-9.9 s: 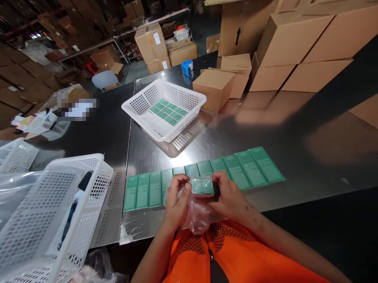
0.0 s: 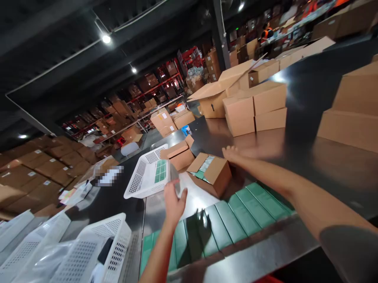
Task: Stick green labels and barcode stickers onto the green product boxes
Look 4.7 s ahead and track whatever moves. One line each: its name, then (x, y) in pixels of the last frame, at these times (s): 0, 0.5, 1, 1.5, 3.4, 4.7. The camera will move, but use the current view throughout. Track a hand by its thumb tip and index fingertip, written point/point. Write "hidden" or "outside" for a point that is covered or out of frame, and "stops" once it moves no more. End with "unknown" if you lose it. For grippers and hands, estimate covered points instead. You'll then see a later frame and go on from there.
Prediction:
small cardboard carton: (210, 175) (213, 173) (212, 172) (209, 160) hidden (204, 140)
stack of wrapped green boxes: (204, 167) (203, 172) (208, 175) (208, 165) (200, 169) (200, 169)
left hand: (182, 188)/(179, 182) (187, 161)/(186, 163) (190, 158)/(193, 172) (197, 150)/(196, 156) (148, 222)/(145, 219) (181, 229)/(187, 225)
right hand: (216, 152)/(216, 147) (204, 173)/(210, 172) (219, 163)/(230, 182) (210, 145)/(217, 154) unknown

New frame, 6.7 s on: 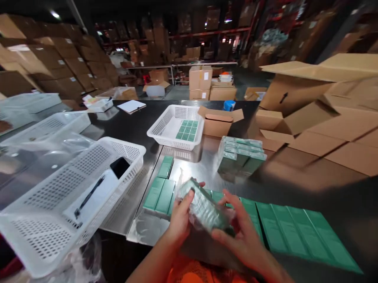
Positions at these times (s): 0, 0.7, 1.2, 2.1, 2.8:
green product box: (204, 207) (194, 202) (170, 169) stops
green product box: hidden hidden hidden (202, 193) (186, 196)
bunch of clear plastic sleeves: (188, 206) (197, 244) (171, 266) (194, 211) (196, 240)
left hand: (192, 189)/(196, 184) (206, 234)/(204, 221) (167, 254)/(172, 264) (187, 188)/(193, 181) (205, 219)/(204, 207)
right hand: (216, 226)/(224, 190) (198, 175)/(197, 164) (173, 158)/(175, 158) (216, 209)/(219, 179) (211, 232)/(213, 225)

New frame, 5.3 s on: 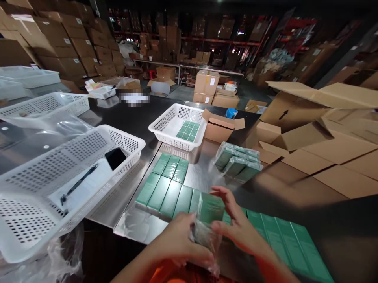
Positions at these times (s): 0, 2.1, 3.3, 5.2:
green product box: (209, 216) (191, 175) stops
green product box: hidden (216, 222) (203, 178) (205, 178)
bunch of clear plastic sleeves: (206, 245) (216, 260) (198, 235) (215, 256)
left hand: (213, 259)/(209, 234) (221, 248)/(215, 229) (195, 227)/(192, 228) (216, 240)/(213, 248)
right hand: (212, 224)/(212, 193) (223, 208)/(216, 185) (205, 166)/(204, 166) (238, 181)/(236, 174)

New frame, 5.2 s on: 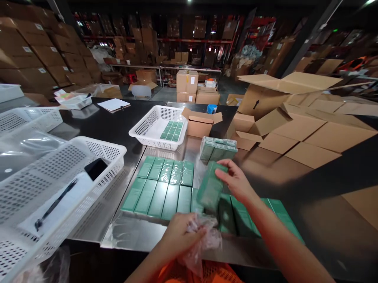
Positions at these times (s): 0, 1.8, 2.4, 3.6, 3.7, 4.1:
green product box: (211, 186) (199, 175) stops
green product box: hidden (212, 208) (211, 177) stops
green product box: hidden hidden hidden (207, 197) (218, 202) (225, 176)
bunch of clear plastic sleeves: (200, 242) hidden (196, 244) (204, 241) (210, 250) (215, 260)
right hand: (213, 169)/(214, 164) (212, 201)/(208, 181) (213, 166)/(213, 163) (222, 216)/(218, 201) (225, 206)/(223, 183) (225, 164)/(227, 165)

